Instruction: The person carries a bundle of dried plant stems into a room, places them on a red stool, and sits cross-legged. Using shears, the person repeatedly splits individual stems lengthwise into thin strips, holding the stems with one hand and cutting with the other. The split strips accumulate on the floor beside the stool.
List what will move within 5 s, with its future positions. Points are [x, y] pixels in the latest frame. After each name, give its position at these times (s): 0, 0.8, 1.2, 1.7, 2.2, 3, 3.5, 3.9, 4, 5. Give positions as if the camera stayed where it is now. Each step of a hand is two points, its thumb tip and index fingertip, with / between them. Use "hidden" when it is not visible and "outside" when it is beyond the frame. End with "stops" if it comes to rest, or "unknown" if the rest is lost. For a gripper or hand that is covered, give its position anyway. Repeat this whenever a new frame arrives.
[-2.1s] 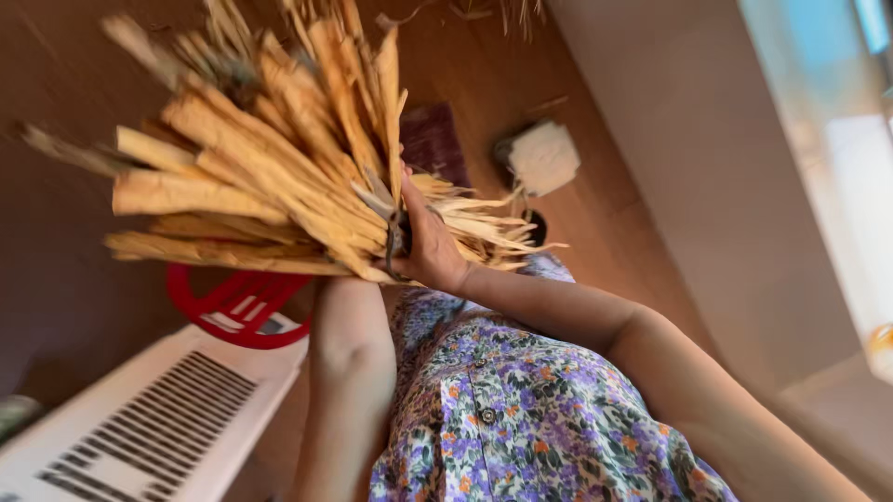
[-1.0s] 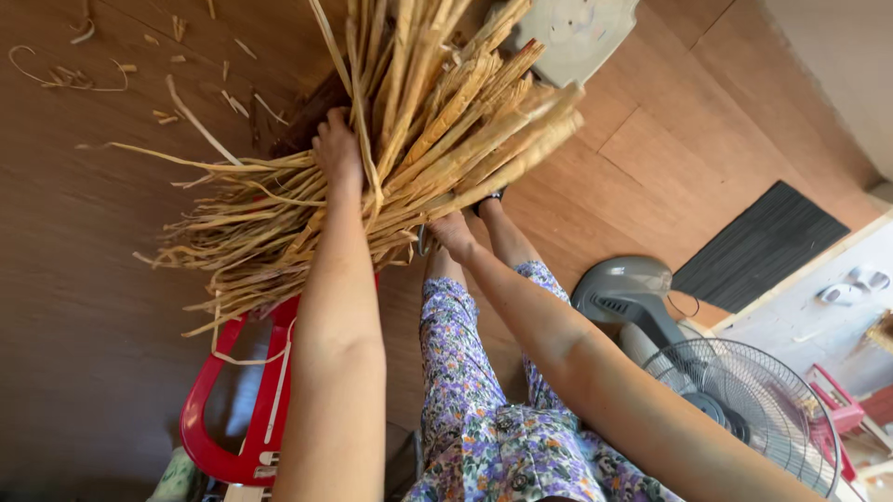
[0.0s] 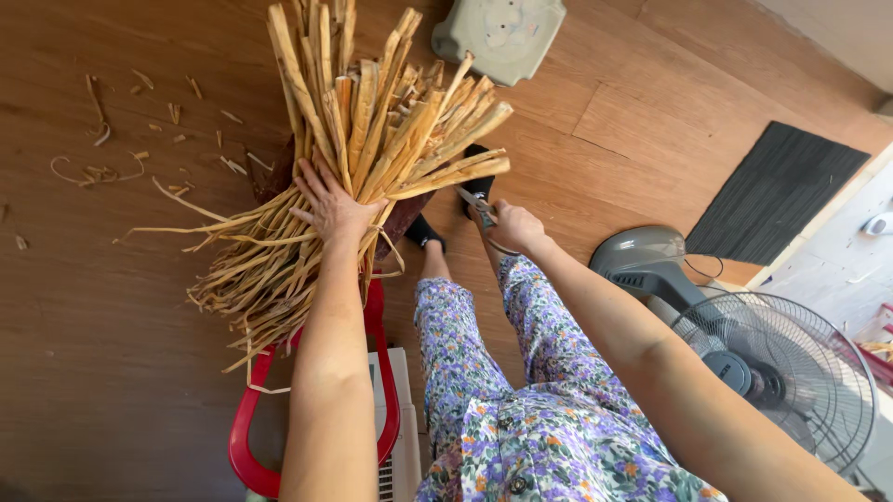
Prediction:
bundle of dried plant stems: [342, 188] [329, 175] stops
metal shears: [483, 213] [572, 407] [590, 429] [640, 429] [663, 436] [695, 434] [682, 425] [688, 392] [685, 382] [649, 333]
left hand: [400, 196]/[304, 129] [399, 289]/[362, 240] [449, 348]/[421, 317] [599, 344]/[589, 305] [653, 318]/[648, 282] [643, 300]/[624, 265] [609, 294]/[588, 259] [543, 297]/[519, 267] [497, 321]/[472, 298] [318, 449]/[313, 451]
right hand: [480, 220]/[494, 203] [562, 406]/[566, 397] [584, 425]/[588, 418] [633, 431]/[643, 422] [656, 438]/[666, 433] [690, 434]/[700, 430] [674, 427]/[686, 420] [675, 393]/[689, 377] [669, 387]/[678, 367] [631, 350]/[640, 321]

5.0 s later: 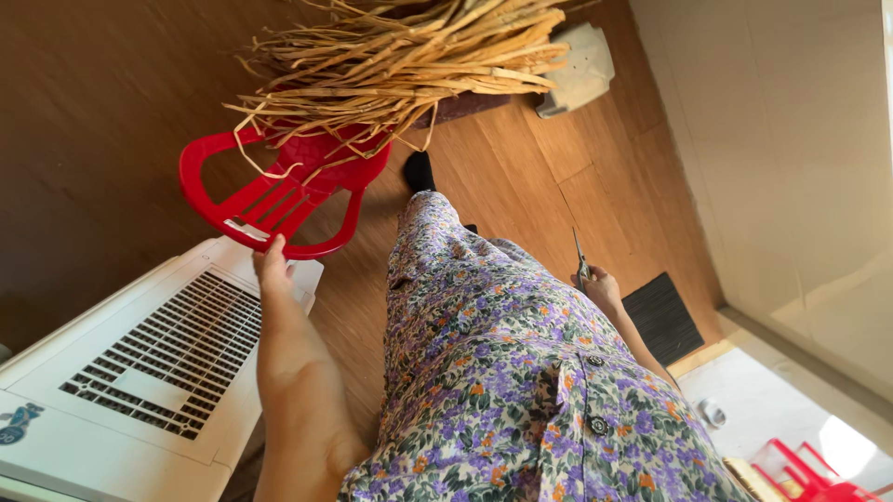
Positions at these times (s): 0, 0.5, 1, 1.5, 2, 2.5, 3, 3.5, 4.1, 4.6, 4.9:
bundle of dried plant stems: [405, 63] [405, 63] [405, 63] [405, 63] [405, 63] [405, 63] [405, 63] [443, 122] [395, 80] [383, 54] [376, 46]
metal shears: [582, 265] [570, 179] [609, 85] [628, 39] [626, 37] [612, 69] [538, 141] [517, 133] [471, 98] [466, 127] [443, 171]
small red plastic chair: [290, 181] [290, 181] [312, 215] [404, 266] [448, 257] [448, 114] stops
dark wooden stool: [467, 106] [467, 106] [467, 106] [467, 106] [467, 106] [467, 106] [467, 106] [458, 74] [399, 30] outside outside
left hand: [280, 224]/[257, 237] [259, 227]/[251, 222] [305, 262]/[295, 270] [432, 324]/[415, 325] [513, 301]/[523, 301] [307, 171]/[301, 167] outside outside/[443, 27] outside outside outside
right hand: [567, 268]/[577, 261] [549, 185]/[564, 169] [587, 97]/[596, 83] [611, 54]/[615, 42] [607, 54]/[615, 37] [575, 56]/[570, 77] [519, 102]/[510, 124] [526, 81]/[510, 90] [478, 52]/[457, 59] [438, 113]/[451, 115] [427, 178]/[436, 163]

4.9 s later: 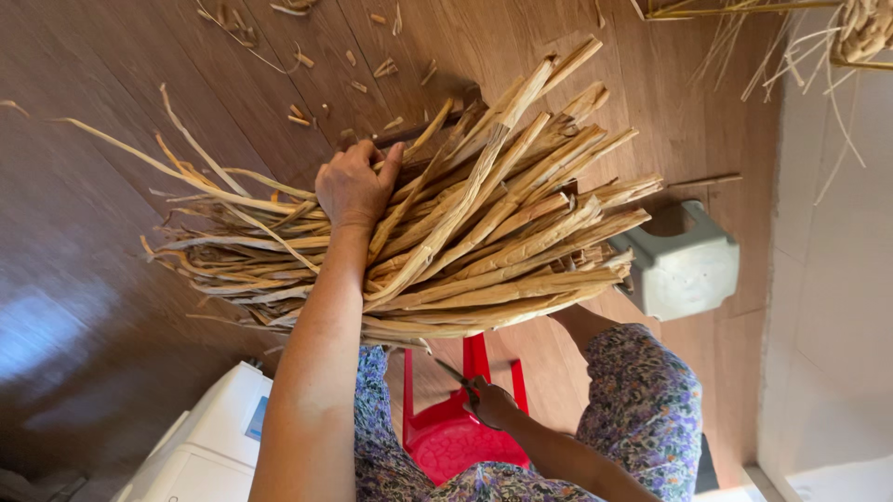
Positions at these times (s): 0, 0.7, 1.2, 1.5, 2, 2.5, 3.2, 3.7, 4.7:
bundle of dried plant stems: [412, 230] [418, 212] [414, 200] stops
metal shears: [467, 388] [475, 339] [500, 287] [508, 269] [523, 283] [575, 321] [648, 360] [525, 394] [529, 454]
dark wooden stool: [426, 137] [438, 115] [464, 260] [461, 269] stops
single dried stem: hidden hidden hidden [401, 118] [493, 277] [526, 380] [531, 405] [499, 448] [503, 479]
left hand: [406, 136]/[381, 157] [404, 116]/[379, 137] [405, 79]/[391, 81] [399, 121]/[383, 112] [473, 293]/[467, 283] [502, 391]/[497, 384] [404, 465]/[400, 448] [507, 451]/[504, 438] [508, 480]/[502, 466]
right hand: [447, 400]/[461, 368] [465, 357]/[473, 333] [493, 306]/[500, 290] [507, 295]/[505, 274] [519, 290]/[518, 275] [559, 337]/[535, 314] [593, 364]/[607, 323] [499, 411]/[504, 380] [499, 488]/[528, 428]

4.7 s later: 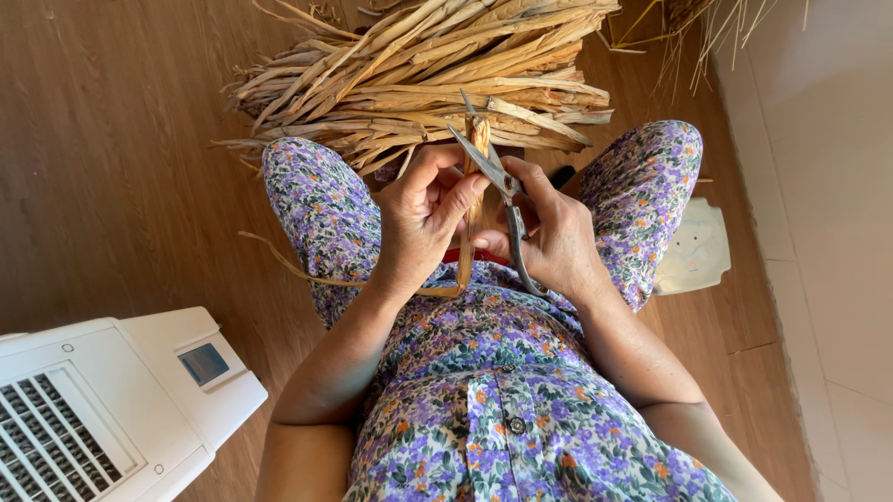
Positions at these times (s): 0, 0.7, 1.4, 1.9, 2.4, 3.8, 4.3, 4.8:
metal shears: [505, 188] [523, 197] [551, 164] [550, 163] [546, 160] [525, 190] stops
single dried stem: [474, 188] [480, 193] [468, 49] [536, 16] outside [442, 168] [445, 165] [461, 162]
single dried stem: hidden hidden hidden hidden hidden [503, 142] [503, 161] [510, 167]
left hand: [480, 179]/[475, 159] [489, 184]/[483, 174] [486, 57]/[482, 59] [539, 33]/[529, 21] outside [500, 166]/[486, 145] [498, 179]/[498, 170] [505, 175]/[501, 176]
right hand: [469, 243]/[506, 161] [485, 223]/[505, 181] [528, 169]/[538, 158] [529, 169]/[537, 156] [520, 170]/[542, 142] [484, 231]/[527, 162] [476, 238]/[529, 162] [487, 236]/[525, 179]

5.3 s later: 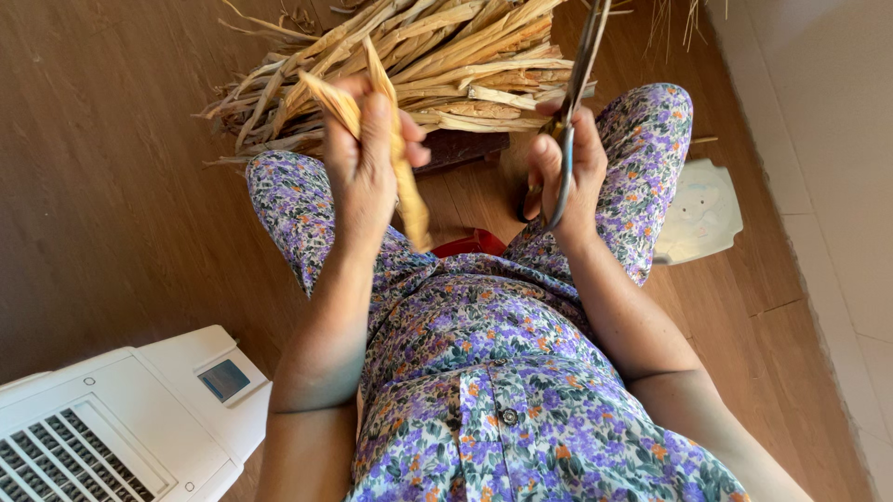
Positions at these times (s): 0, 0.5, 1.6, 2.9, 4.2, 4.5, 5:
metal shears: [565, 123] [554, 133] [531, 137] [496, 176] [509, 175] stops
single dried stem: [338, 106] [493, 21] outside [404, 145] [409, 157] [417, 162] [421, 156]
single dried stem: [386, 105] [505, 8] hidden [426, 131] [432, 142] [441, 147] [444, 141]
left hand: [386, 101]/[397, 93] [504, 37]/[493, 27] [118, 143]/[3, 63] [452, 150]/[463, 141] [467, 158]/[465, 152] stops
right hand: [534, 141]/[545, 119] [528, 139]/[533, 130] [508, 144]/[515, 124] [461, 226]/[497, 146] [476, 212]/[498, 147] [464, 222]/[503, 146] [462, 222]/[504, 155]

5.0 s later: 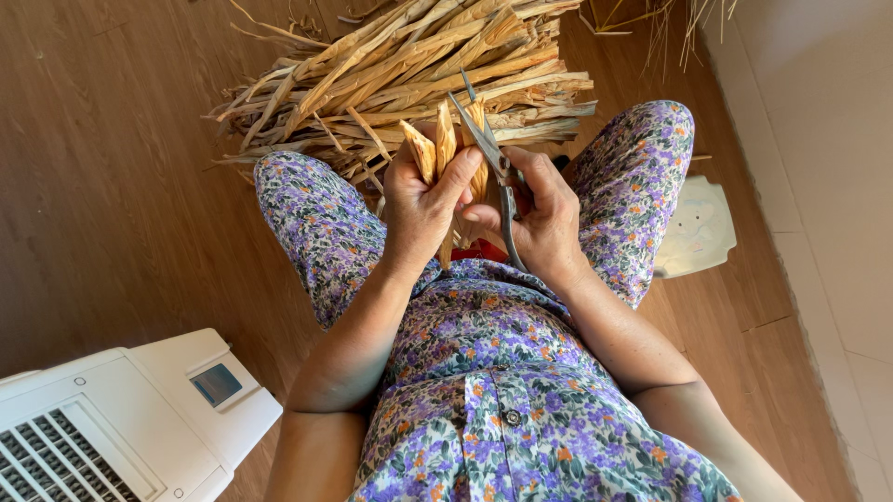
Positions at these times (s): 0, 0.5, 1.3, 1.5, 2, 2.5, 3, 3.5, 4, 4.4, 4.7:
metal shears: [502, 170] [539, 159] [552, 148] [552, 143] [496, 183] [488, 193] [481, 193] [483, 195] [533, 158] stops
single dried stem: [421, 151] [389, 148] [485, 44] [466, 57] [403, 174] [401, 200] [398, 194] [399, 199] [361, 206] [303, 78] [467, 41]
single dried stem: [445, 137] [399, 124] [411, 143] [414, 147] [421, 158] [418, 180] [415, 172] [415, 175] [379, 181] hidden hidden
single dried stem: [476, 139] [430, 125] [433, 142] [434, 146] [436, 156] [433, 177] [426, 175] [429, 175] hidden hidden hidden
single dried stem: hidden hidden hidden [515, 40] [471, 140] [464, 157] [454, 162] [453, 166] [414, 174] hidden hidden
left hand: [472, 153]/[463, 152] [425, 132]/[440, 128] [497, 60]/[499, 47] [488, 60]/[477, 51] [453, 163]/[449, 144] [452, 181]/[449, 170] [447, 178]/[453, 175] [445, 178]/[449, 178] [419, 170]/[417, 160] [380, 70]/[359, 60] [480, 62]/[466, 54]
right hand: [461, 217]/[504, 152] [506, 174]/[521, 152] [535, 153]/[556, 133] [528, 157]/[555, 125] [466, 234]/[499, 155] [454, 250]/[492, 169] [448, 249]/[489, 169] [452, 248]/[489, 177] [503, 184]/[524, 145] [515, 163]/[526, 146] [519, 165]/[528, 148]

